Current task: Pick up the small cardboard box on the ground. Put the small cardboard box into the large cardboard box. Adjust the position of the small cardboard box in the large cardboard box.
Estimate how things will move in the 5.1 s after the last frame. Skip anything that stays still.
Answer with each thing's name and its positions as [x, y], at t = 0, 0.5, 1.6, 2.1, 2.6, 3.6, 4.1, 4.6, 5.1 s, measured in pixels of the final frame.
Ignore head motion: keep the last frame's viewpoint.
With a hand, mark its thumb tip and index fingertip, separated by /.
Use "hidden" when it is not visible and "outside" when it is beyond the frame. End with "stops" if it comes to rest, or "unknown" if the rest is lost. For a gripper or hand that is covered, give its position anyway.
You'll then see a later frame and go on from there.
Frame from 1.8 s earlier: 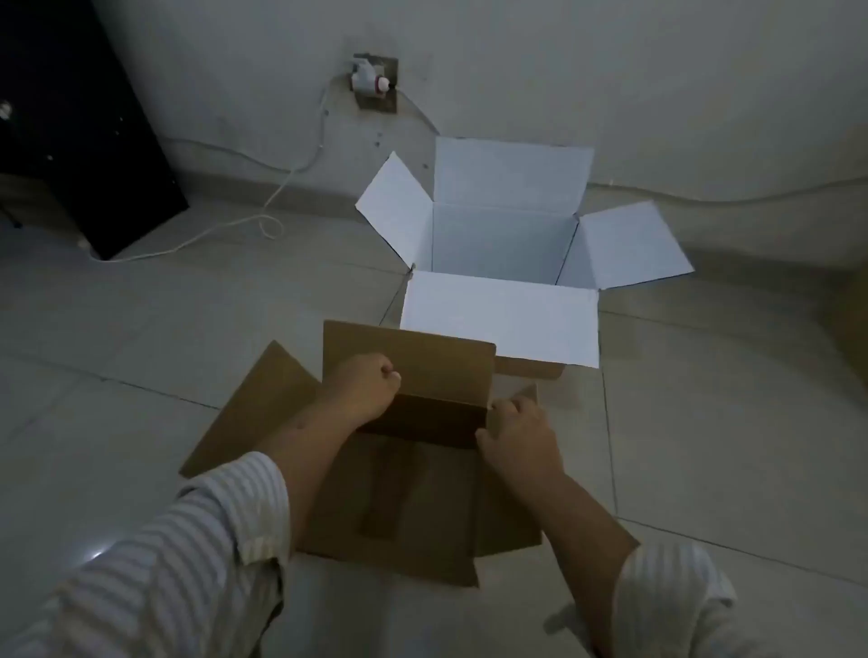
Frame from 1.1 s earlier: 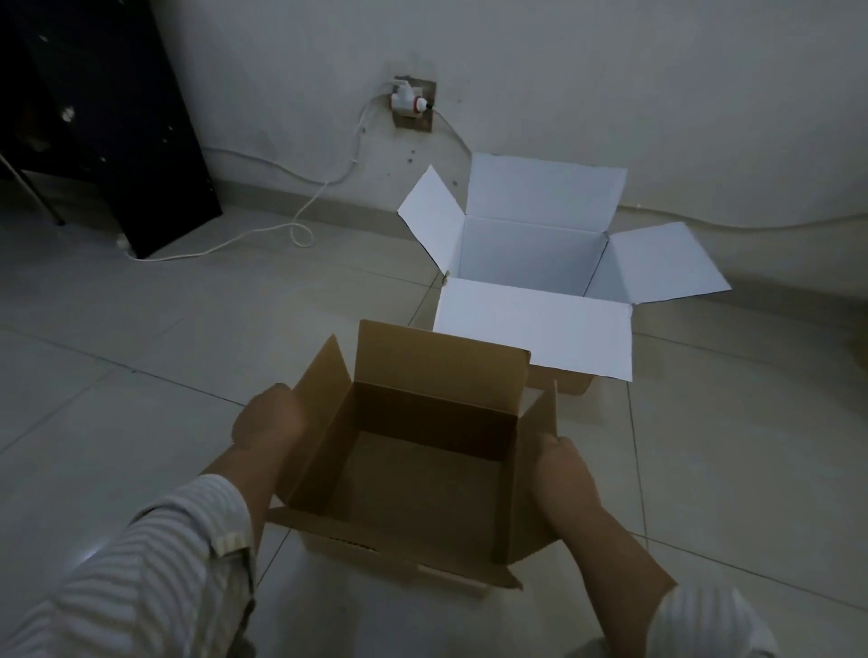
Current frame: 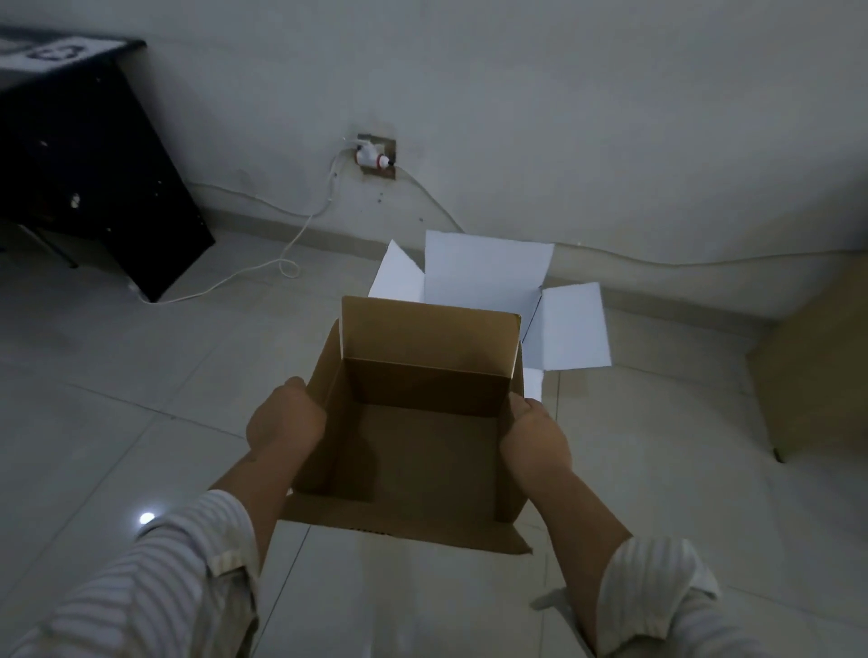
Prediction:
small brown cardboard box: [418, 431] [471, 306] [478, 297] [474, 318] [475, 325] stops
large white cardboard box: [491, 298] [491, 298] [491, 298] [491, 298] [491, 298] [491, 298] [491, 298] [491, 298] [480, 339]
left hand: [301, 402]/[301, 400] [370, 282]/[369, 286] [408, 261]/[405, 259] [409, 300]/[406, 300] [413, 320]/[413, 321] [440, 360]/[417, 338] [439, 360]/[420, 346] [420, 352]/[380, 344] [424, 345]/[397, 330]
right hand: [511, 431]/[509, 396] [561, 316]/[561, 279] [551, 288]/[549, 268] [534, 305]/[534, 306] [534, 336]/[536, 322] [501, 379]/[518, 366] [501, 378]/[521, 365] [523, 372]/[548, 377] [532, 364]/[547, 368]

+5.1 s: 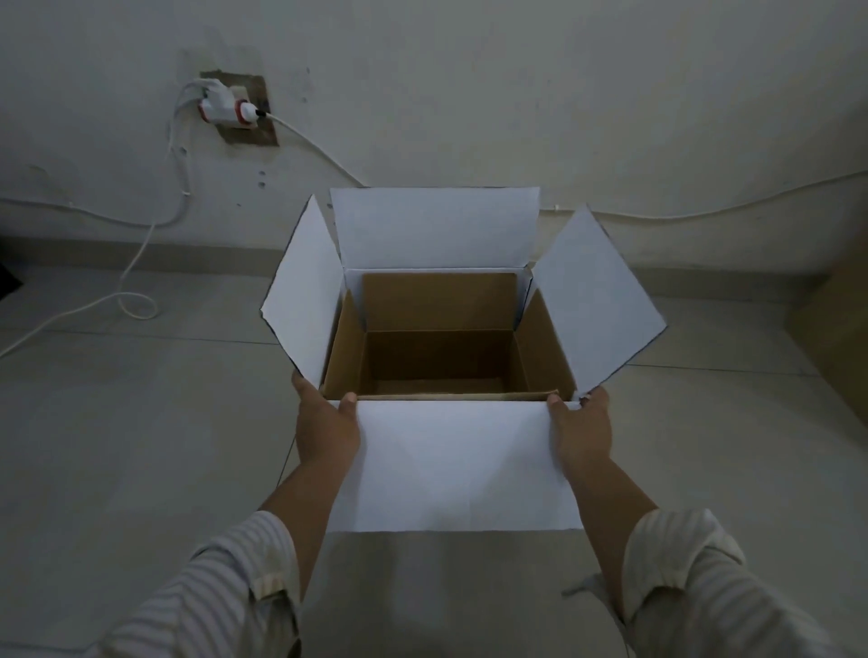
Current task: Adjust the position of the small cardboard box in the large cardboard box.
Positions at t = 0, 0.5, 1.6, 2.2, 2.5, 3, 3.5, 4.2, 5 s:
small brown cardboard box: [442, 341] [509, 346] [584, 352] [630, 357] [666, 363] [752, 350] [792, 331] [825, 298] [815, 291]
large white cardboard box: [445, 362] [510, 367] [581, 365] [630, 372] [665, 373] [750, 362] [789, 342] [821, 308] [810, 300]
left hand: [348, 393]/[291, 373] [420, 400]/[359, 370] [533, 416]/[515, 375] [581, 424]/[558, 382] [624, 427]/[604, 386] [705, 408]/[698, 372] [748, 380]/[740, 347] [793, 345]/[784, 314] [769, 341]/[776, 312]
right hand: [554, 393]/[580, 393] [613, 429]/[647, 425] [670, 443]/[677, 428] [676, 441]/[680, 419] [721, 438]/[725, 422] [818, 426]/[822, 408] [855, 403]/[857, 376] outside outside

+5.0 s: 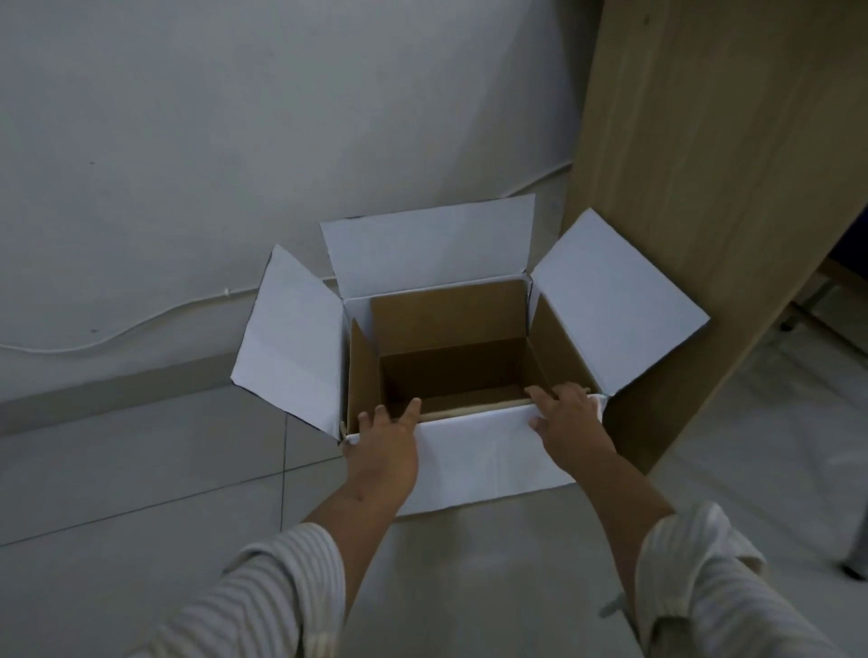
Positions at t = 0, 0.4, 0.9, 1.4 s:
small brown cardboard box: [456, 353] [456, 338] [463, 323] [464, 315]
large white cardboard box: [456, 364] [457, 346] [463, 329] [463, 321]
left hand: [403, 438]/[413, 393] [414, 437]/[414, 382] [416, 410]/[419, 360] [424, 408]/[423, 351]
right hand: [533, 415]/[531, 384] [532, 398]/[527, 374] [535, 375]/[529, 354] [533, 363]/[528, 342]

